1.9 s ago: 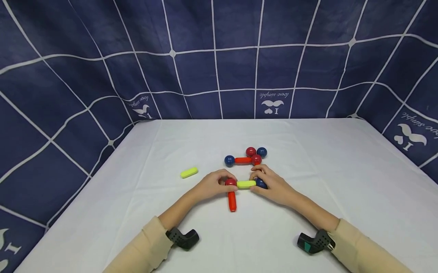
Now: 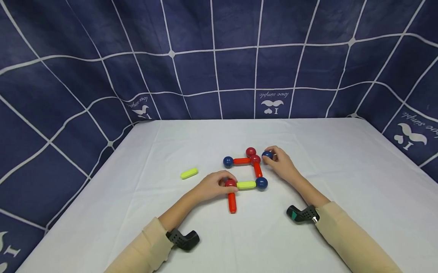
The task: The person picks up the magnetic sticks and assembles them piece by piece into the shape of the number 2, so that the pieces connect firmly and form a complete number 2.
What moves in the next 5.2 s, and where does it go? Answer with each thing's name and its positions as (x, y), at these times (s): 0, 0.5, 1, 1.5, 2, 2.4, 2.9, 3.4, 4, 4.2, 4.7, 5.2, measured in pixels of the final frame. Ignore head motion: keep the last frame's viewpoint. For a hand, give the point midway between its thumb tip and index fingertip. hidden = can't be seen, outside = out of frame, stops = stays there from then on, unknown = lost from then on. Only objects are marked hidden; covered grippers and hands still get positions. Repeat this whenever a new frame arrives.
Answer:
blue magnetic ball: (268, 155) (265, 155) (247, 183) (247, 202) (240, 212) (240, 210) (238, 210) (238, 212) stops
left hand: (235, 188) (235, 187) (234, 187) (234, 186) (233, 184) (235, 182) (235, 181) (233, 182) (233, 182) (233, 182) (221, 171) (187, 174)
right hand: (263, 155) (259, 155) (240, 188) (240, 208) (233, 219) (231, 219) (230, 218) (229, 219) (253, 176) (255, 178) (254, 182) (254, 182)

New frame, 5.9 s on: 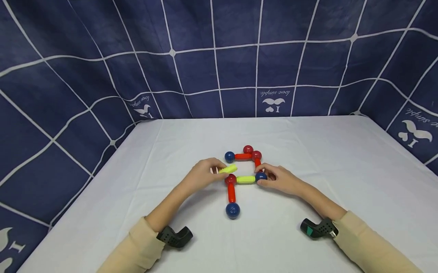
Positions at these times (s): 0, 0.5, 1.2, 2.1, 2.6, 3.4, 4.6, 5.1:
yellow magnetic stick: (228, 170) (253, 206) (251, 209) stops
red magnetic ball: (248, 150) (248, 150) (248, 150) (248, 150) (248, 150) (240, 150) (216, 146) (218, 140)
left hand: (225, 175) (250, 211) (249, 214) stops
right hand: (255, 180) (255, 179) (255, 179) (254, 175) (251, 148) (246, 150) (210, 148) (212, 141)

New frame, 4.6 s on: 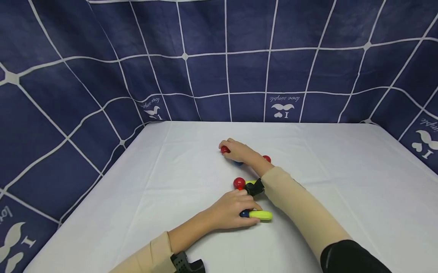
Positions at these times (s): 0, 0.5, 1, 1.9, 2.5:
red magnetic ball: (225, 149) (228, 144) (242, 139) (277, 180) (280, 213)
right hand: (219, 152) (221, 145) (236, 140) (268, 183) (274, 216)

